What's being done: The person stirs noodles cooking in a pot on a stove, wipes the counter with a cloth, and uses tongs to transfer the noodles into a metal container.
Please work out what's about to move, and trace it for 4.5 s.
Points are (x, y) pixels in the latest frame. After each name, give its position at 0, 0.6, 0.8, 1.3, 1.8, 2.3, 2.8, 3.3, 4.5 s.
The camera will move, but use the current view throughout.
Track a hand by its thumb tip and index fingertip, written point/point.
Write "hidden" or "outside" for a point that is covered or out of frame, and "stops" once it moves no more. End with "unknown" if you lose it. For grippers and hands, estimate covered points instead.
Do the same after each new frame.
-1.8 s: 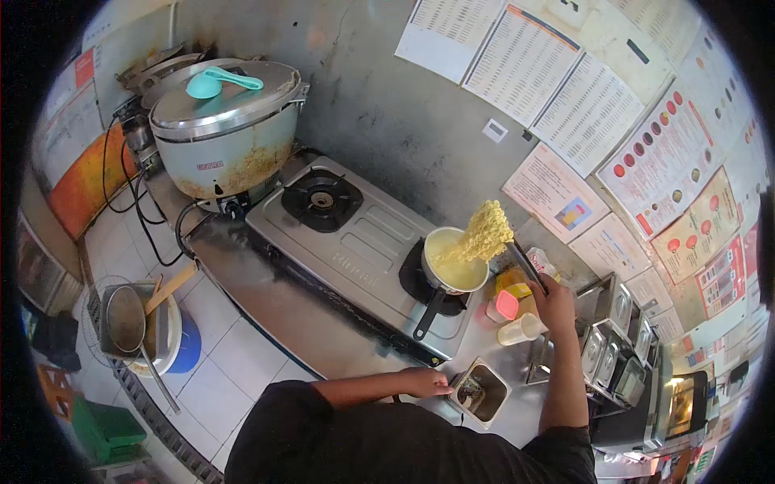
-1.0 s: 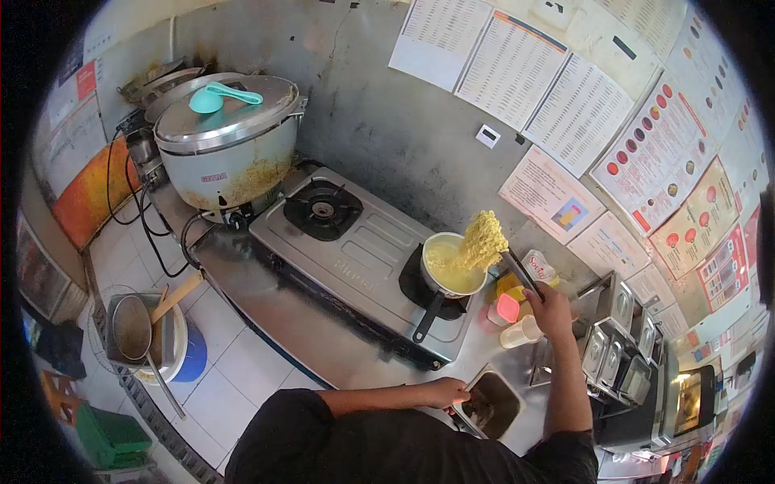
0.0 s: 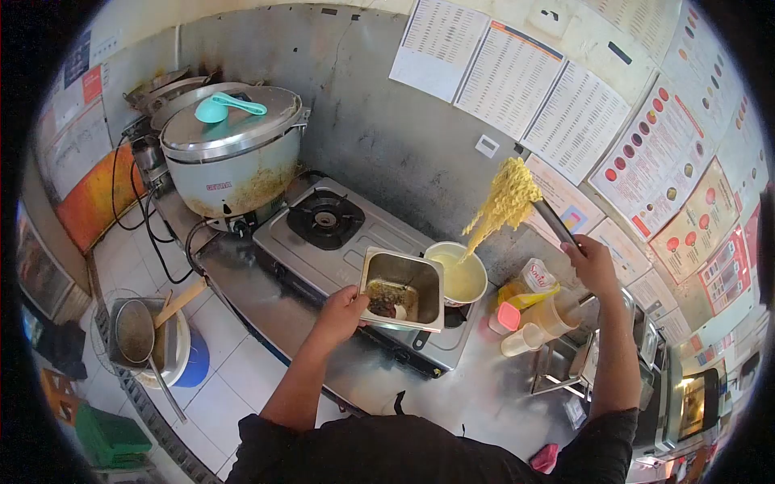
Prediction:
metal tongs: (552, 220) (557, 217) (570, 207) (538, 206) (429, 282) (427, 258) (495, 276) (469, 281) (500, 277)
square metal container: (402, 289) (397, 284) (399, 280) (399, 278) (382, 288) stops
large clump of yellow noodles: (509, 196) (511, 193) (520, 181) (479, 182) (381, 293) (371, 294) stops
left hand: (365, 298)/(369, 302) (360, 290)/(359, 300) (365, 285)/(362, 295) (365, 287)/(361, 298) (349, 299)/(347, 306) (345, 302)/(344, 311) (326, 301)/(333, 313) (328, 353)/(324, 357) (340, 365)/(334, 363)
right hand: (565, 246)/(570, 248) (570, 243)/(575, 244) (581, 233)/(586, 236) (558, 240)/(559, 240) (471, 288)/(473, 276) (480, 262)/(469, 240) (522, 292)/(534, 267) (485, 299)/(501, 295) (520, 300)/(530, 304)

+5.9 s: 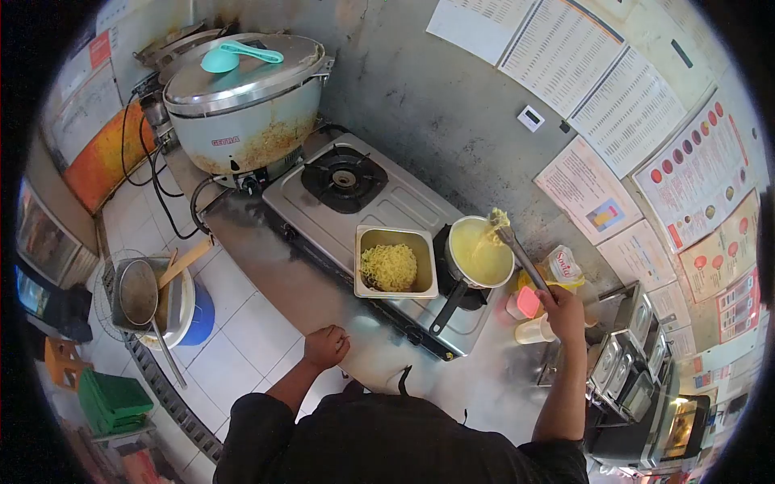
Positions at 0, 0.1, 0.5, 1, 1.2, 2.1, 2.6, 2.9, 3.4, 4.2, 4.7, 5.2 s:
metal tongs: (524, 260) (527, 260) (529, 256) (549, 242) (559, 235) (573, 232) (447, 284) (453, 276) (459, 260) (492, 267) (501, 262) (515, 270)
small clump of yellow noodles: (496, 223) (497, 222) (499, 220) (513, 208) (521, 201) (521, 188) (399, 261) (397, 255) hidden hidden hidden hidden
right hand: (539, 293)/(546, 301) (541, 293)/(547, 301) (542, 291)/(546, 298) (560, 283)/(560, 289) (569, 280)/(568, 288) (582, 276)/(578, 278) (479, 312)/(490, 298) (489, 300)/(491, 276) (517, 284)/(514, 257) (506, 293)/(527, 282) (516, 294)/(525, 296) (532, 306)/(540, 304)

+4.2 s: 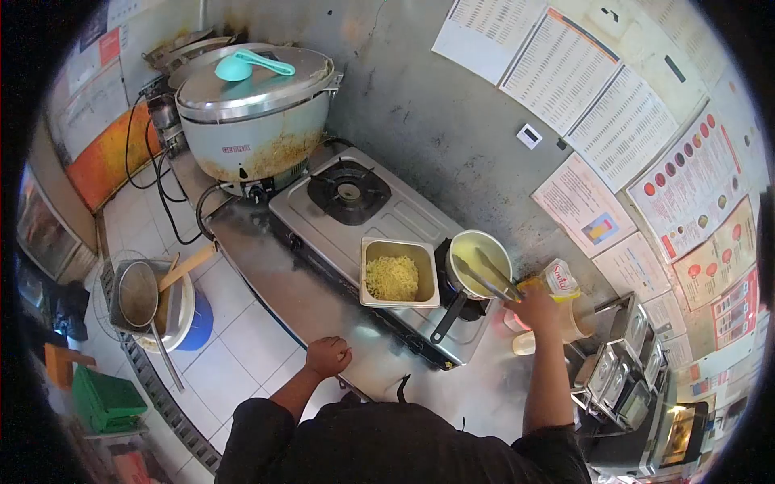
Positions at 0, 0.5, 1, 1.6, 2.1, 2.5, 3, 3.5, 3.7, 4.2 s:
metal tongs: (490, 278) (499, 273) (513, 282) (510, 287) (525, 265) (527, 280) (509, 279) (523, 264) (533, 254) (526, 252)
few noodle strands: hidden hidden hidden hidden hidden hidden hidden (481, 248) (487, 233) (478, 229)
right hand: (504, 303)/(524, 293) (513, 304)/(523, 307) (529, 315)/(537, 314) (531, 307)/(545, 297) (550, 297)/(556, 296) (555, 308)/(565, 302) (534, 296)/(543, 282) (550, 292)/(555, 289) (560, 289)/(565, 283) (553, 290)/(558, 285)

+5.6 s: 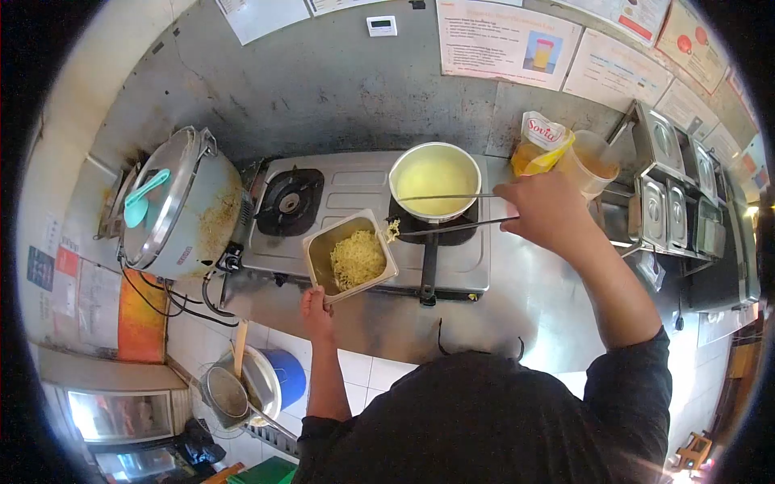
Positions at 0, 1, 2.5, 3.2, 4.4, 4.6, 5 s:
metal tongs: (457, 211) (408, 195) (388, 221) (361, 199) (454, 182) (455, 176) (475, 167)
right hand: (508, 226)/(510, 199) (455, 192)/(460, 179) (418, 191)/(420, 189) (424, 193)/(429, 168) (485, 198)/(494, 185) (491, 195)/(497, 183) (513, 195)/(521, 181)

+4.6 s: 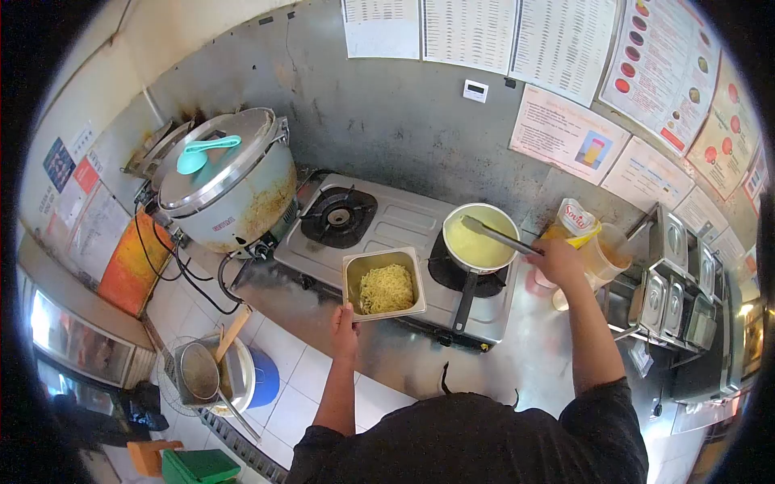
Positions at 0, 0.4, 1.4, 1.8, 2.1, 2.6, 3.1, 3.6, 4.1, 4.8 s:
metal tongs: (503, 237) (521, 233) (472, 216) (505, 242) (513, 252) (518, 241) (533, 214) (454, 264) (520, 244) (514, 232)
left hand: (347, 303)/(350, 314) (349, 304)/(354, 312) (353, 309)/(368, 322) (344, 323)/(359, 339) (369, 332)/(377, 346) (382, 345)/(381, 352) (386, 347)/(383, 353) (389, 348)/(385, 353) stops
right hand: (528, 260)/(535, 251) (547, 263)/(555, 254) (517, 254)/(528, 229) (541, 271)/(552, 241) (541, 272)/(557, 247) (550, 255)/(554, 242) (568, 242)/(575, 228) (498, 282)/(502, 252) (553, 264)/(566, 232) (549, 232)/(548, 213)

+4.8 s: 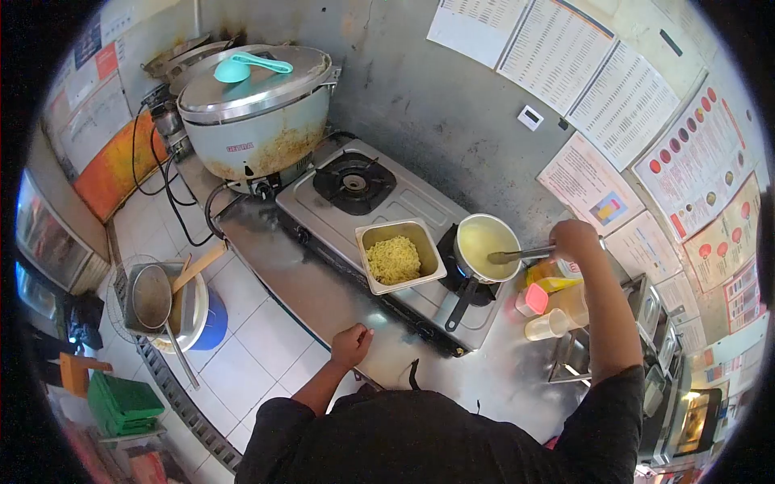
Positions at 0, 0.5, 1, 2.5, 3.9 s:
metal tongs: (524, 254) (515, 241) (527, 246) (506, 254) (519, 342)
left hand: (372, 333)/(364, 336) (373, 333)/(365, 338) (375, 335)/(366, 338) (426, 341)/(414, 344) (396, 316)/(394, 330)
right hand: (556, 264)/(559, 247) (552, 268)/(557, 251) (556, 275)/(566, 248) (526, 295)/(532, 286) (509, 379)/(525, 369)

